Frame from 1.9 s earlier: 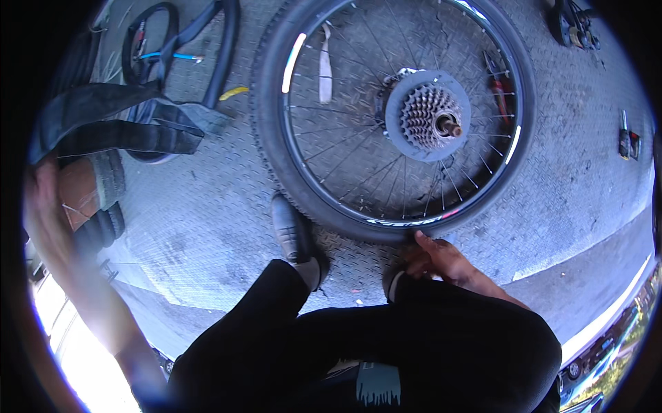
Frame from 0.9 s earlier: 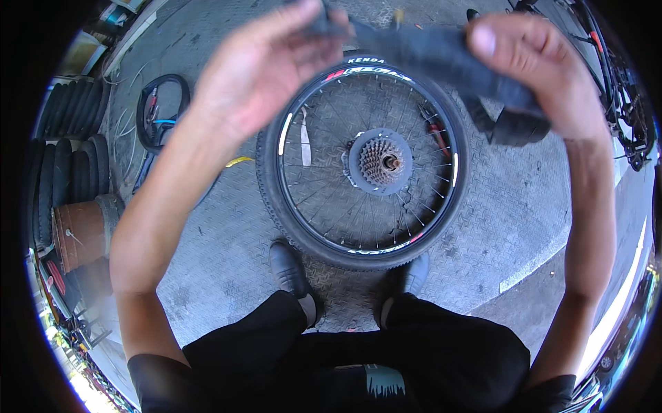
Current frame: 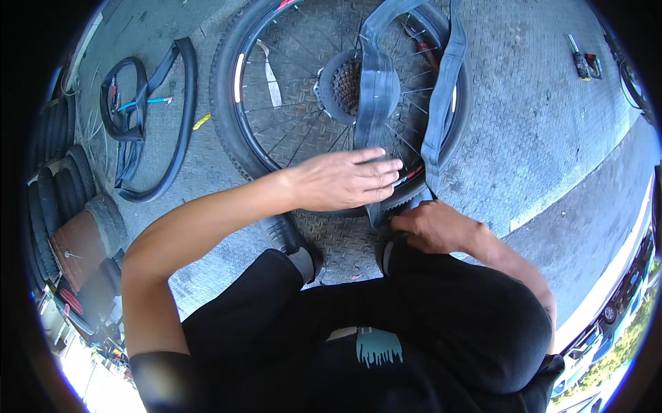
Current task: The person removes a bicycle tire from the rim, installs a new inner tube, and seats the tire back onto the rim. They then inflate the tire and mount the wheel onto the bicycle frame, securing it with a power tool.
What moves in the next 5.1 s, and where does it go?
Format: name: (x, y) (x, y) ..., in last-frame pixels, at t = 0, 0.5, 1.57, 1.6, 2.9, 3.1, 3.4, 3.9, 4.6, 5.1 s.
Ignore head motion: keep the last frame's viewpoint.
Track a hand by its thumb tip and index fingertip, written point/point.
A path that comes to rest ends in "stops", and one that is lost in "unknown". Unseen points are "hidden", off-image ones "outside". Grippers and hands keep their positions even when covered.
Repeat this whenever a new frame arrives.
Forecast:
bicycle wheel with black tire: (346, 88) (346, 88) (351, 96) (352, 96) (354, 105) (354, 106) (353, 105) (356, 102) (350, 107) (351, 110)
flat gray inner tube: (381, 93) outside (292, 174) (292, 174) (375, 196) (376, 195) (374, 192) (369, 205) (413, 118) (406, 115)
left hand: (362, 191)/(383, 181) (276, 63)/(277, 54) (342, 223)/(345, 210) (345, 223)/(348, 210) (359, 194)/(349, 189) (356, 191)/(349, 188) (352, 196)/(350, 189) (341, 206)/(350, 206) (345, 213)/(344, 214) (337, 217)/(343, 214)
right hand: (411, 241)/(400, 228) (435, 127)/(451, 117) (425, 182)/(422, 175) (421, 185)/(416, 175) (401, 190)/(401, 184) (398, 187)/(391, 181) (399, 184)/(393, 177) (388, 198)/(383, 196) (383, 209)/(387, 208) (377, 218)/(375, 212)

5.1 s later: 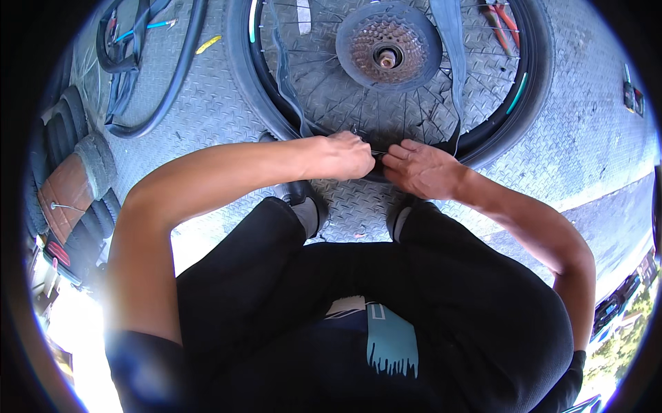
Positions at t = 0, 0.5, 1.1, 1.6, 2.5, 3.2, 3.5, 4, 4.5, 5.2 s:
bicycle wheel with black tire: (388, 52) (387, 48) (378, 44) (377, 38) (378, 48) (376, 47) (376, 49) (377, 49) (375, 51) (372, 33)
flat gray inner tube: (455, 72) (448, 67) (438, 52) (416, 24) (415, 36) (420, 35) (420, 36) (424, 40) (423, 42) (401, 21)
left hand: (354, 167)/(360, 164) (380, 169)/(378, 160) (420, 165)/(408, 147) (431, 156)/(420, 142) (441, 162)/(426, 141) (446, 154)/(441, 140) (447, 157)/(440, 145) (442, 160)/(426, 151) (437, 154)/(428, 149) (441, 124)/(441, 125)
right hand: (400, 177)/(399, 170) (406, 180)/(412, 174) (447, 183)/(447, 164) (437, 160)/(450, 162) (456, 159)/(453, 170) (463, 153)/(463, 157) (458, 156)/(462, 153) (463, 156)/(470, 153) (464, 155)/(468, 152) (452, 140)/(468, 154)

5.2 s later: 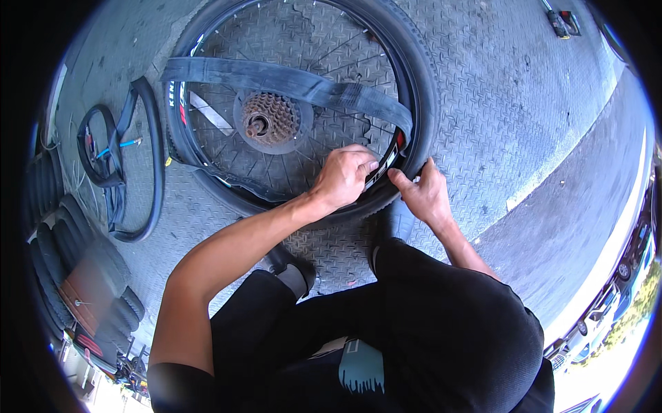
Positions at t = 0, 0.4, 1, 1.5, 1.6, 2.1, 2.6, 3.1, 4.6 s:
flat gray inner tube: (305, 88) (304, 88) (291, 81) (280, 76) (281, 70) (282, 73) (269, 58) (263, 93) (254, 219)
left hand: (373, 163)/(375, 163) (371, 166)/(371, 168) (334, 207)/(338, 189) (332, 201)/(339, 193) (336, 200)/(340, 193) (337, 197)/(338, 195) (344, 232)/(346, 213) (314, 225)/(327, 201) (192, 144)/(173, 135)
right hand: (390, 171)/(414, 177) (389, 176)/(401, 175) (404, 160)/(406, 169) (388, 190)/(382, 171) (366, 221)/(351, 203) (349, 218)/(347, 212) (379, 203)/(380, 203) (420, 151)/(409, 145) (458, 88)/(463, 66)

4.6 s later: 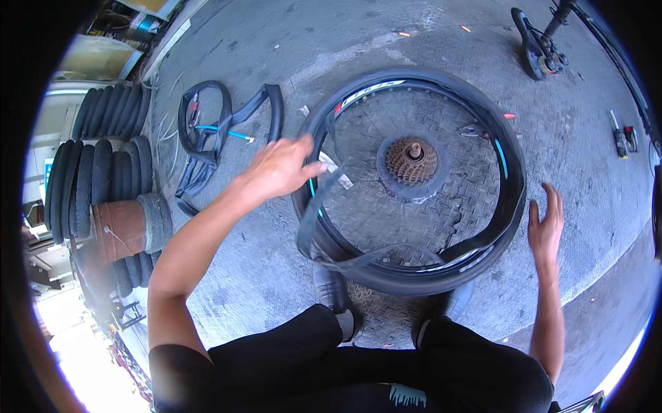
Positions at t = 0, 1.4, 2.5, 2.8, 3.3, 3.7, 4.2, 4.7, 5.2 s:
flat gray inner tube: (346, 260) (452, 246) (472, 254) (473, 258) (461, 253) (453, 256) (453, 225) (434, 224) (456, 246)
left hand: (319, 173)/(302, 157) (409, 257)/(395, 251) (408, 281)/(408, 279) (395, 290)/(402, 274) (396, 268)/(396, 258) (387, 274)/(386, 272) (406, 291)/(403, 272) (381, 288)/(385, 271) (414, 282)/(412, 279)
right hand: (534, 203)/(543, 186) (432, 288)/(429, 272) (431, 286)/(428, 283) (422, 286)/(419, 280) (450, 276)/(450, 274) (440, 283)/(440, 284) (422, 287)/(425, 284) (442, 284)/(452, 269) (437, 283)/(440, 281)

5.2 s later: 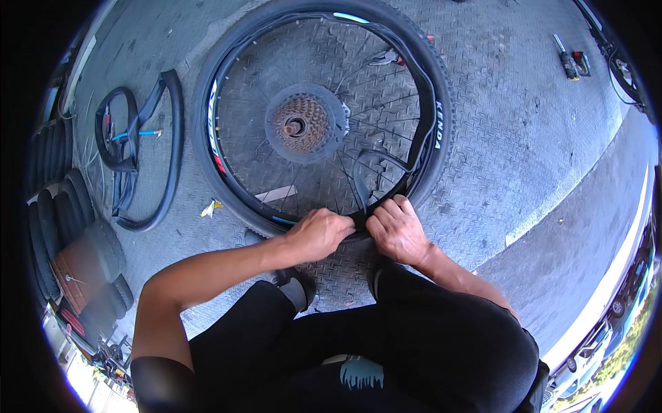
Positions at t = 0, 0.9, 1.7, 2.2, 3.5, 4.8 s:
flat gray inner tube: (388, 186) (414, 178) (431, 156) (425, 161) (416, 185) (396, 204)
left hand: (350, 233)/(349, 230) (366, 226)/(360, 226) (377, 213)/(376, 206) (379, 221)/(380, 220) (312, 240)/(329, 230) (365, 247)/(369, 218)
right hand: (376, 229)/(377, 227) (382, 230)/(380, 225) (400, 220)/(395, 212) (398, 230)/(391, 222) (401, 228)/(394, 205) (378, 242)/(372, 227)

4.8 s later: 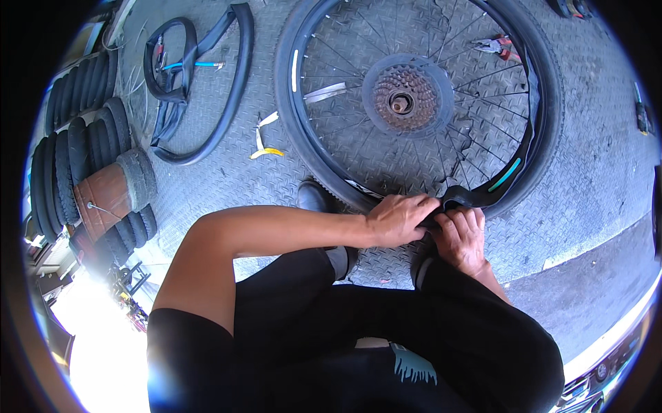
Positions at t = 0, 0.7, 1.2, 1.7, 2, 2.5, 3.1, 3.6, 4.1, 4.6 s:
bicycle wheel with black tire: (410, 93) (414, 96) (417, 98) (422, 98) (425, 98) (430, 95) (427, 90) stops
flat gray inner tube: (465, 198) (481, 192) (469, 194) (465, 205) (498, 190) (496, 182) (525, 156) hidden hidden hidden
left hand: (423, 232)/(435, 204) (400, 227)/(423, 215) (410, 229)/(420, 208) (419, 230)/(438, 212) (417, 229)/(438, 215) (416, 230)/(431, 214) (479, 195)/(494, 172) (527, 146)/(517, 121) (522, 157)/(512, 149) (544, 144)/(536, 144)
right hand: (437, 231)/(438, 215) (451, 231)/(454, 208) (483, 217)/(476, 192) (487, 217)/(490, 206) (489, 221)/(496, 220) (500, 203)/(504, 198) (526, 165)/(537, 168) (514, 177)/(523, 181) (515, 178)/(525, 179) (542, 154)/(523, 165)

